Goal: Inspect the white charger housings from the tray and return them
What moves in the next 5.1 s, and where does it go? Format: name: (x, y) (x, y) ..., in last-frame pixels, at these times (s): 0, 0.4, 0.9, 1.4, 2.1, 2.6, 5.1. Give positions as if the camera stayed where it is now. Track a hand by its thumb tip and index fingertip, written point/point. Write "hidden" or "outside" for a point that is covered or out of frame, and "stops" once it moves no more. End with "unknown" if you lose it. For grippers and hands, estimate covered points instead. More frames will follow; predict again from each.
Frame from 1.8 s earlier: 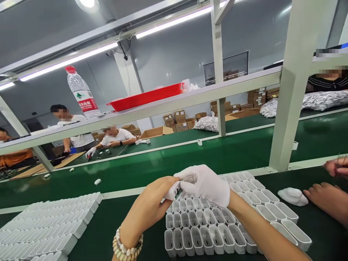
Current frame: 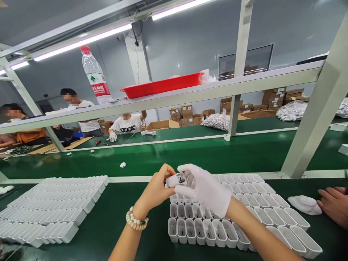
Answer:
white charger housing: (176, 180) (176, 181) (183, 160) (189, 163) (198, 167) stops
white charger housing: hidden (168, 189) (168, 189) (166, 193) (170, 195) (167, 194) (151, 195)
small white charger insert with circuit board: (123, 165) (123, 165) (123, 165) (123, 165) (123, 165) (129, 169) (143, 185)
left hand: (179, 188)/(175, 180) (166, 193)/(162, 187) (166, 206)/(167, 187) (169, 203)/(172, 201) (179, 205)/(175, 190) (176, 204)/(170, 193) (165, 206)/(161, 191)
right hand: (175, 189)/(177, 174) (175, 173)/(176, 183) (179, 164)/(180, 163) (176, 167)/(175, 161) (145, 167)/(147, 166) (141, 170)/(143, 170) (169, 205)/(161, 197)

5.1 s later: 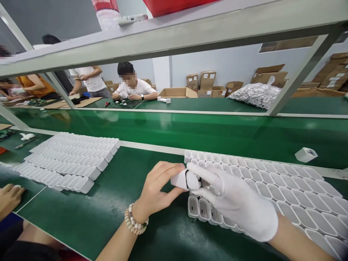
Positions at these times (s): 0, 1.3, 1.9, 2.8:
white charger housing: (179, 179) (181, 187) (185, 191) (182, 194)
small white charger insert with circuit board: (192, 180) (210, 204) (211, 207) (209, 213)
left hand: (188, 188)/(188, 171) (193, 213)/(191, 177) (199, 218)/(199, 187) (191, 218)/(192, 185)
right hand: (194, 187)/(183, 176) (190, 193)/(175, 169) (185, 194)/(173, 169) (192, 203)/(176, 173)

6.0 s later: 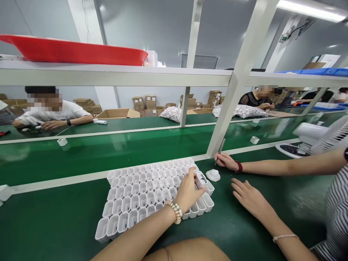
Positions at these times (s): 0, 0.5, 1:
left hand: (205, 192)/(197, 169) (98, 180)/(92, 180) (70, 198)/(62, 201)

